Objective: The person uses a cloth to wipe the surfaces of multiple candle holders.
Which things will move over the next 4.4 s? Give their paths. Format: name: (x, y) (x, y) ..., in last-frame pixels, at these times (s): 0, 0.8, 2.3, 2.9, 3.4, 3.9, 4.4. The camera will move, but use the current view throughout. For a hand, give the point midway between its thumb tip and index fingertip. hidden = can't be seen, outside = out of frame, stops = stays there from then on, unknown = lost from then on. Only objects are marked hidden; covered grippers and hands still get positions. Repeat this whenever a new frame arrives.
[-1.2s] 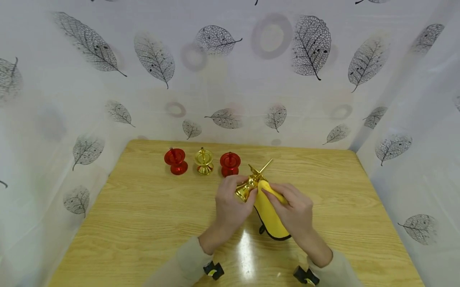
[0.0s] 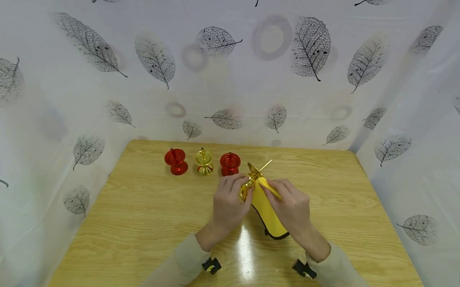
gold candle holder: (251, 179) (246, 175) (253, 187) stops

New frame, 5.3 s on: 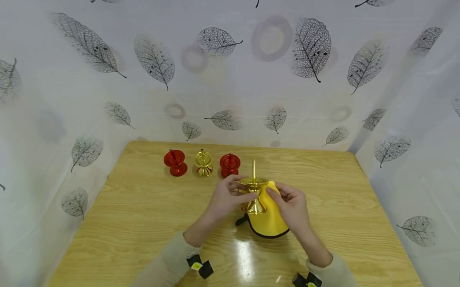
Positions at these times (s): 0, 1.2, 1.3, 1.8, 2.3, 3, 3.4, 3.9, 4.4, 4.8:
gold candle holder: (254, 191) (258, 194) (256, 193) (254, 192) (259, 195) (256, 192) (254, 187) (254, 184) (258, 179) (258, 175)
yellow cloth with black trim: (270, 211) (271, 216) (271, 216) (272, 217) (271, 220) (277, 216) (287, 211) (301, 217) (307, 221) (305, 220)
left hand: (253, 186) (256, 189) (254, 188) (252, 187) (257, 191) (253, 187) (252, 183) (252, 180) (256, 175) (256, 172)
right hand: (267, 188) (268, 190) (268, 191) (267, 195) (270, 191) (274, 193) (292, 190) (311, 193) (318, 195) (316, 195)

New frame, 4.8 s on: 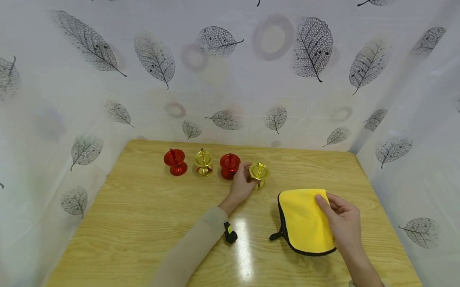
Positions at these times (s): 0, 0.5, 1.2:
yellow cloth with black trim: (305, 221) (305, 213) (300, 193)
right hand: (317, 195) (316, 187) (315, 170)

